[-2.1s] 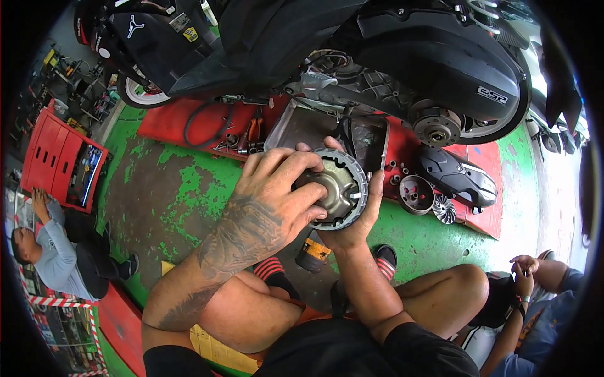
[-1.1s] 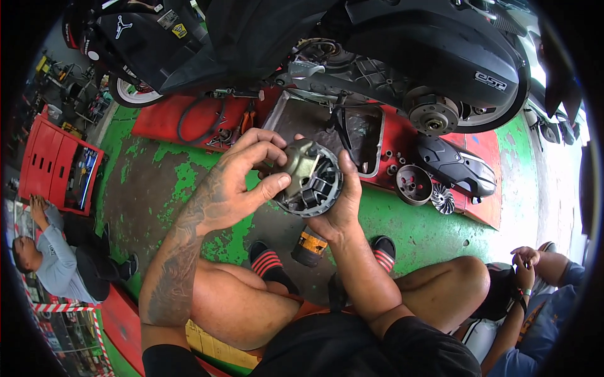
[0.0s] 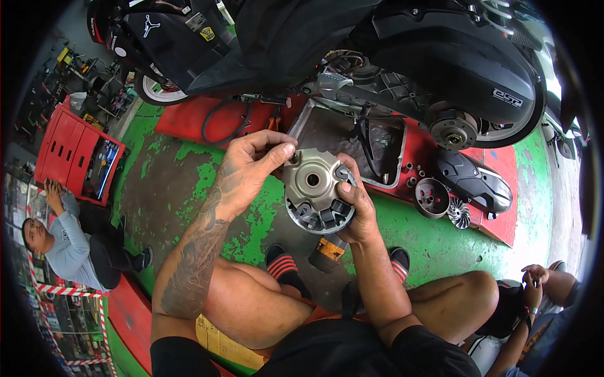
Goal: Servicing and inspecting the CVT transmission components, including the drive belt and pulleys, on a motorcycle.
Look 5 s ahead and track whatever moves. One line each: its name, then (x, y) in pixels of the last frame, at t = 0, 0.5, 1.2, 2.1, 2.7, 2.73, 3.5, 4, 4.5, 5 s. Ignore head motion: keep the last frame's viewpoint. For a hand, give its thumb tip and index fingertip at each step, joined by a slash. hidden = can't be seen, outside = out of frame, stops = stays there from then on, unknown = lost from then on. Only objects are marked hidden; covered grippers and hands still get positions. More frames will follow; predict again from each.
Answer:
round variator pulley housing: (320, 202) (318, 204) (315, 208) (352, 167) (430, 179) (435, 180) (426, 150) (419, 149) stops
metal variator ramp plate: (312, 179) (311, 181) (307, 188) (287, 149) (262, 143) (266, 141) (269, 141) (270, 142) (273, 145) (335, 173)
left hand: (293, 149)/(296, 146) (289, 151)/(290, 144) (285, 171)/(282, 163) (264, 142)/(274, 137) (240, 134)/(251, 127) (240, 134)/(251, 126) unknown

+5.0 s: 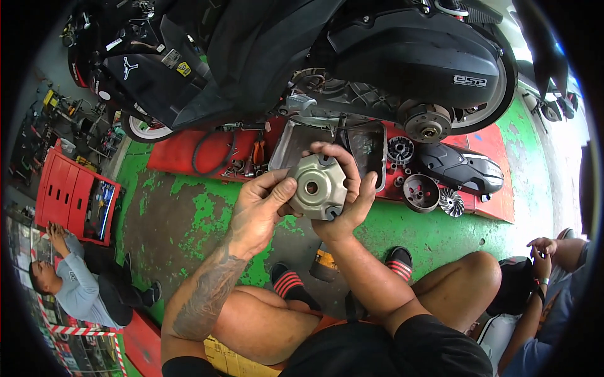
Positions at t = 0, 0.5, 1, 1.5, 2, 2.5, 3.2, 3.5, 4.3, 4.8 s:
metal variator ramp plate: (315, 188) (340, 199) (332, 192) (354, 176) (305, 211) (313, 186) (297, 186) (306, 177) (282, 179) (296, 176)
small black plastic slide pieces: hidden hidden hidden (272, 190) (248, 173) (255, 195) (267, 232) (249, 183) (240, 198) (234, 190)
left hand: (288, 180)/(298, 173) (312, 202)/(318, 207) (303, 195)/(309, 204) (263, 175)/(282, 181) (244, 161)/(258, 168) (317, 213)/(321, 193) (284, 224)/(284, 214) (238, 178)/(248, 174) (240, 188)/(242, 191) (232, 172)/(240, 189)
right hand: (381, 177)/(329, 144) (399, 184)/(353, 164) (395, 184)/(344, 150) (402, 156)/(348, 139) (333, 167)/(287, 173) (344, 172)/(323, 170) (305, 178)/(306, 172) (325, 167)/(318, 160) (279, 170)/(279, 163) (318, 158)/(284, 165)

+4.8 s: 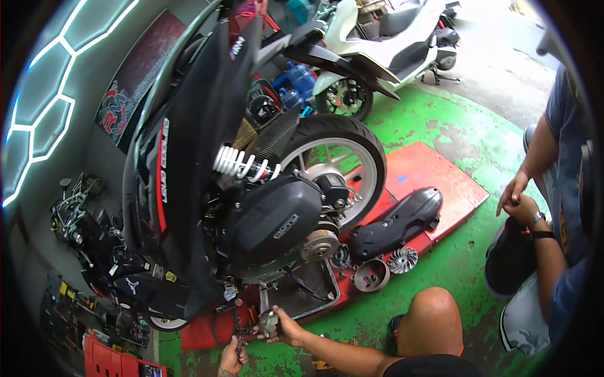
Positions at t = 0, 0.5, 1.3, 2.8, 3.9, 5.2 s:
metal variator ramp plate: (268, 323) (302, 294) (362, 275) (340, 291) stops
small black plastic slide pieces: (240, 347) (254, 348) (244, 346) (274, 338) hidden hidden
left hand: (232, 337)/(244, 345) (252, 336)/(259, 339) (237, 338)/(247, 333) (263, 343)/(261, 329) (233, 342)/(231, 333) (237, 355)/(218, 328)
right hand: (274, 306)/(258, 320) (310, 279)/(297, 287) (354, 272)/(356, 265) (278, 324)/(269, 328) (358, 259)/(352, 260) (231, 328)/(208, 337)

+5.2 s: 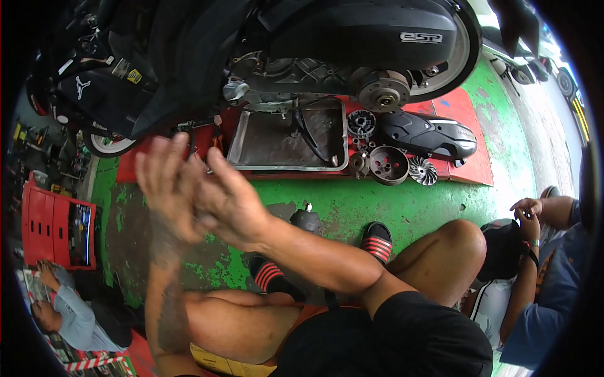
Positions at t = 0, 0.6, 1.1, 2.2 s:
clutch and driven pulley assembly: (383, 91) (383, 91) (380, 88) (309, 157)
left hand: (211, 212)/(195, 150) (191, 179)/(177, 161) (190, 180)/(166, 139) (200, 182)/(186, 144)
right hand: (225, 153)/(166, 165) (350, 137)/(315, 121) (401, 71)/(384, 74) (355, 159)/(315, 133)

